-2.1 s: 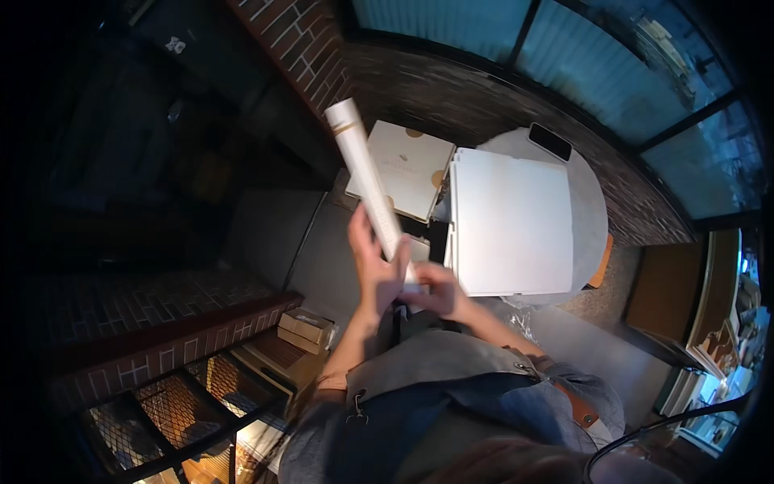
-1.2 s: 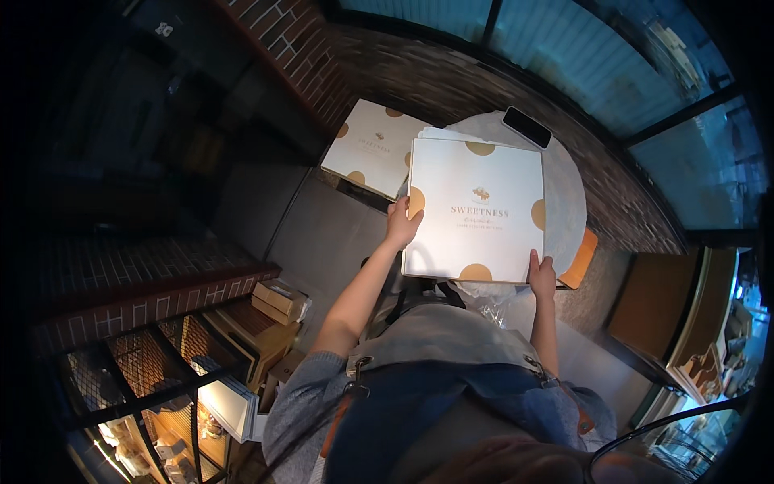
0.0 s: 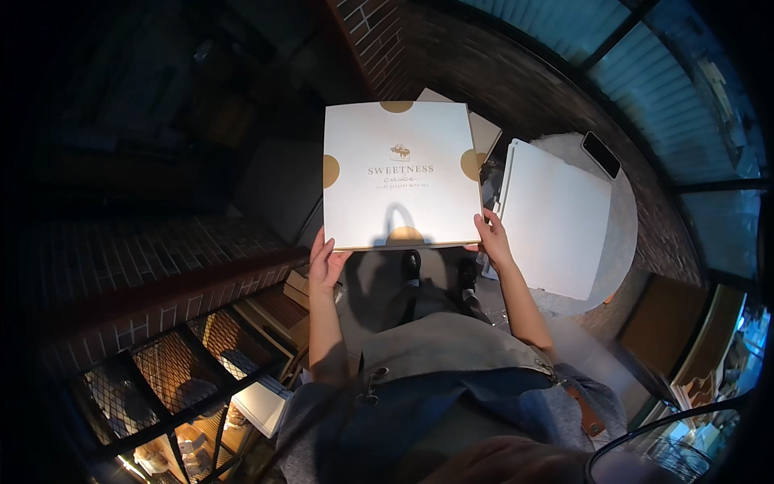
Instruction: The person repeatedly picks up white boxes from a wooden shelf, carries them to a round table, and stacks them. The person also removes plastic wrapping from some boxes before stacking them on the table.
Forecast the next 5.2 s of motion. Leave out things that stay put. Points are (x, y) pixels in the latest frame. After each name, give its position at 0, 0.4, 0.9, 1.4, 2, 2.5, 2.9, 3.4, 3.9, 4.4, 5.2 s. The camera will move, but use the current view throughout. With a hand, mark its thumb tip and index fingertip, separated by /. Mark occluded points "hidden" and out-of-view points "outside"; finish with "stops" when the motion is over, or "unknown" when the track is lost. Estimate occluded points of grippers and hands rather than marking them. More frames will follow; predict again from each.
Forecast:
white box lid with gold dots: (402, 175) (429, 150) (440, 133) stops
stack of white box lids: (260, 405) (260, 405) (260, 405) (260, 405) (256, 398) (293, 422) (308, 446) (292, 417) (462, 328) (588, 295) (532, 237)
left hand: (331, 239)/(332, 222) (363, 176)/(371, 172) (379, 200)/(387, 207) (307, 398)/(317, 385) (284, 389)/(287, 385) (344, 428)/(340, 424) (371, 458)/(360, 452) (321, 441)/(326, 421) (356, 305)/(368, 290) (505, 235)/(506, 227) (436, 216)/(436, 204)
right hand: (477, 217)/(478, 211) (468, 243)/(476, 234) (510, 279)/(508, 275) (433, 273)/(430, 268) (367, 371)/(362, 362) (288, 374)/(285, 355) (286, 390)/(301, 394) (333, 358)/(325, 347) (542, 317)/(540, 285) (611, 311)/(609, 290) (510, 311)/(520, 304)

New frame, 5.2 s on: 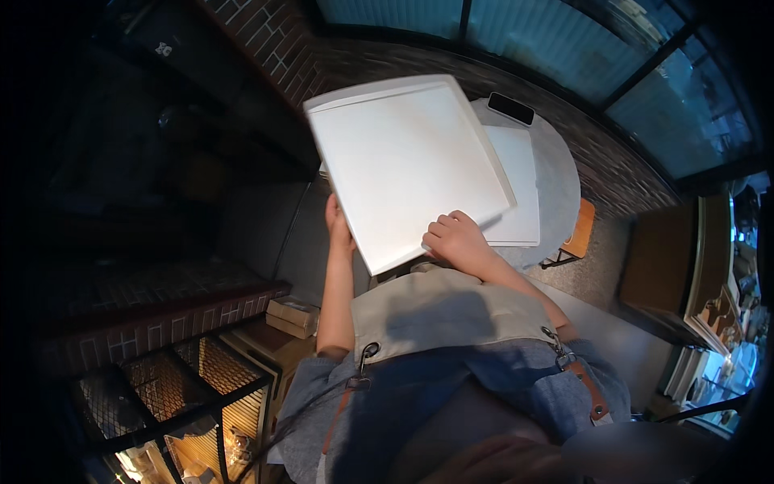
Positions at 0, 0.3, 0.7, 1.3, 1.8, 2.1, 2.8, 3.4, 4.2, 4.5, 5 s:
stack of white box lids: (406, 169) (362, 171) (344, 232) (291, 239) (287, 248) (289, 251) (282, 248) (257, 267) (305, 178) (323, 158) (340, 128)
white box lid with gold dots: hidden hidden (358, 140) (499, 177) (472, 181) (468, 182) (477, 179) (342, 121) (332, 85) stops
white box lid with gold dots: hidden hidden hidden hidden hidden hidden hidden hidden (355, 199) (407, 173) (455, 124)
left hand: (349, 196)/(350, 188) (315, 211)/(319, 199) (320, 233)/(318, 208) (267, 308)/(267, 286) (271, 325)/(271, 302) (273, 325)/(272, 303) (263, 326)/(264, 307) (262, 345)/(261, 326) (283, 230)/(288, 224) (328, 195)/(330, 192) (296, 181)/(293, 177)
right hand: (431, 255)/(436, 243) (423, 238)/(426, 227) (456, 193)/(465, 190) (563, 166)/(561, 176) (519, 168)/(540, 176) (517, 170)/(536, 182) (551, 172)/(547, 176) (363, 147)/(362, 148) (423, 163)/(423, 151) (420, 187)/(432, 170) (447, 166)/(440, 165)

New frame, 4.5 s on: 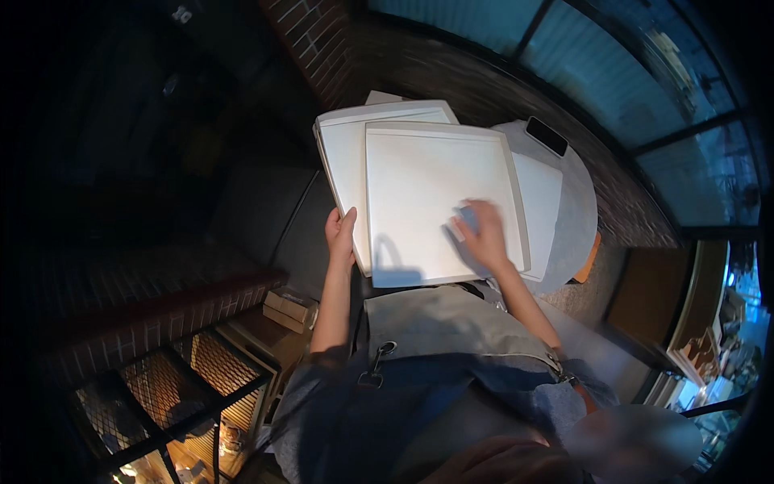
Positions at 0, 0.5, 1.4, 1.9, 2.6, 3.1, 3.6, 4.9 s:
stack of white box lids: (357, 175) (373, 138) (276, 197) (273, 211) (275, 275) (351, 220) (387, 160) (379, 112)
white box lid with gold dots: (445, 203) (511, 171) (498, 207) (496, 197) (377, 134) (396, 130) hidden hidden
left hand: (353, 209)/(354, 205) (324, 197)/(320, 191) (251, 276)/(249, 269) (250, 285)/(251, 282) (265, 324)/(267, 330) (311, 284)/(309, 277) (337, 305)/(339, 295) (353, 459)/(353, 456)
right hand: (457, 221)/(470, 203) (500, 221)/(491, 214) (532, 247)/(550, 254) (549, 235)/(546, 237) (422, 168)/(431, 161) (445, 223)/(438, 221) (467, 200)/(459, 196) (356, 322)/(360, 319)

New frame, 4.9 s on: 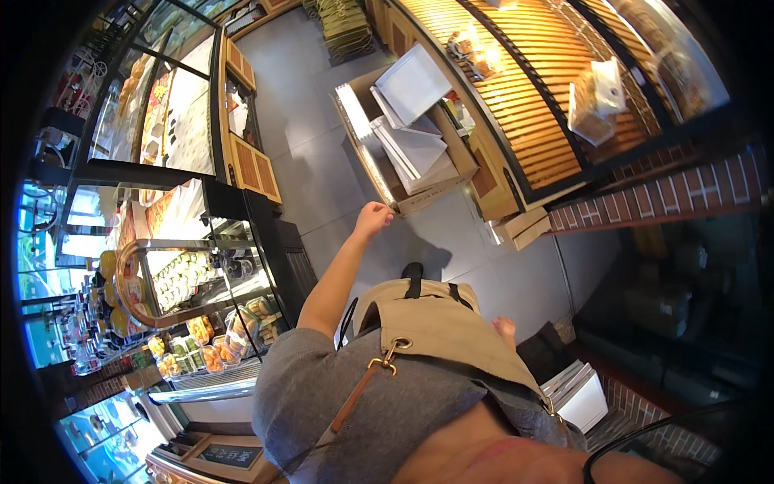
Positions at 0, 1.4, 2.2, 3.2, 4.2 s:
pack of flat white boxes: (359, 125) (350, 103) (321, 79) (525, 445) (491, 474)
clear plastic wrapping: hidden hidden (324, 87) (517, 428) (478, 462)
left hand: (389, 209)/(388, 209) (367, 118)/(349, 120) (275, 106)/(277, 97) (520, 381)/(529, 379) (519, 430)/(523, 428)
right hand: (500, 314)/(497, 315) (414, 228)/(414, 233) (416, 124)/(422, 126) (435, 451)/(446, 439) (438, 475)/(430, 474)

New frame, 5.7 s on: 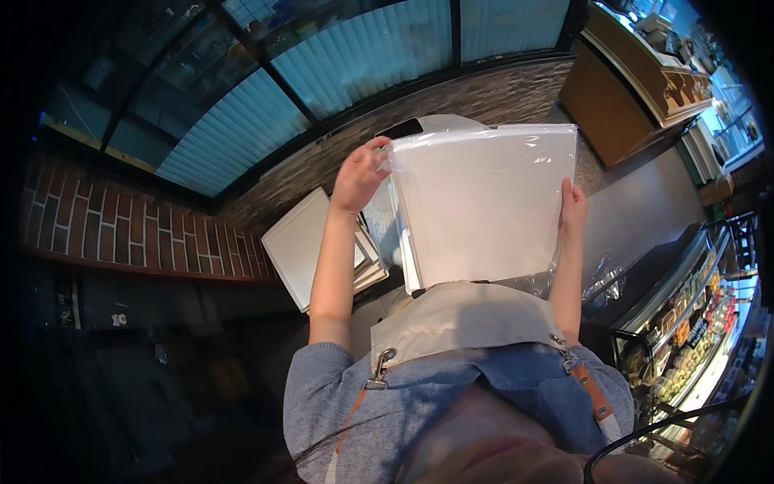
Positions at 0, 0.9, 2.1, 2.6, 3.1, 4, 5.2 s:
pack of flat white boxes: (481, 206) (549, 157) (498, 156) (484, 156) (495, 156) (493, 181) (402, 190)
clear plastic wrapping: (481, 206) (545, 155) (478, 165) (460, 169) (473, 166) (485, 183) (585, 252)
left hand: (369, 154)/(372, 159) (336, 128)/(357, 142) (375, 163)/(375, 167) (356, 162)/(350, 161) (383, 201)/(376, 203) (373, 189)/(377, 183) (320, 214)/(338, 207)
right hand: (567, 182)/(559, 185) (631, 205)/(620, 207) (591, 185)/(578, 192) (592, 175)/(577, 178) (590, 180)/(575, 185) (599, 197)/(585, 190) (640, 298)/(635, 305)

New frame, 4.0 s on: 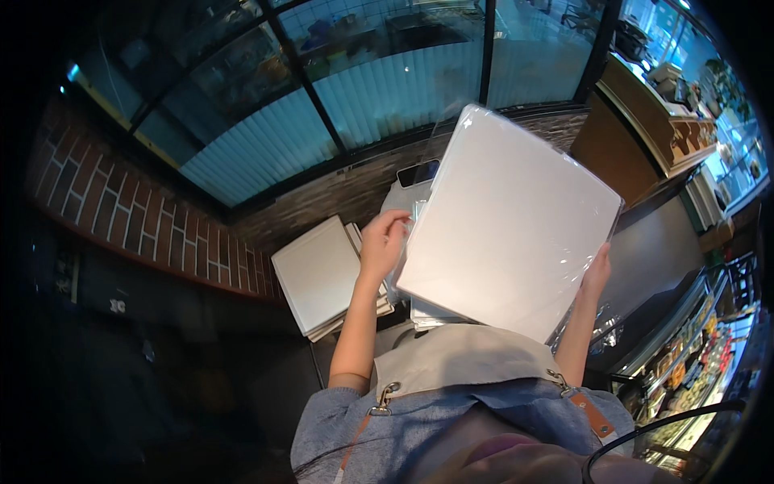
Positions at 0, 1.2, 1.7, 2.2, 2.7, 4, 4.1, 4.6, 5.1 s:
pack of flat white boxes: (508, 226) (422, 227) (425, 233) (420, 236) (396, 249) (507, 316) stops
pack of flat white boxes: (432, 315) (432, 315) (432, 315) (504, 269) (534, 210) (447, 225) (444, 228) (445, 229) (444, 211)
clear plastic wrapping: (508, 226) (587, 298) (582, 315) (592, 323) hidden hidden hidden hidden hidden
left hand: (399, 222)/(403, 217) (341, 240)/(359, 236) (352, 252)/(369, 248) (349, 259)/(365, 253) (332, 279)/(347, 273) (376, 173)/(360, 156) (365, 164)/(361, 162) (323, 158)/(338, 163) (362, 185)/(343, 191)
right hand: (605, 244)/(593, 238) (638, 342)/(632, 349) (594, 340)/(597, 336) (518, 286)/(532, 293) (606, 261)/(612, 257) (557, 259)/(558, 248) (555, 259)/(556, 248) (549, 253)/(547, 244) (546, 247)/(546, 236)

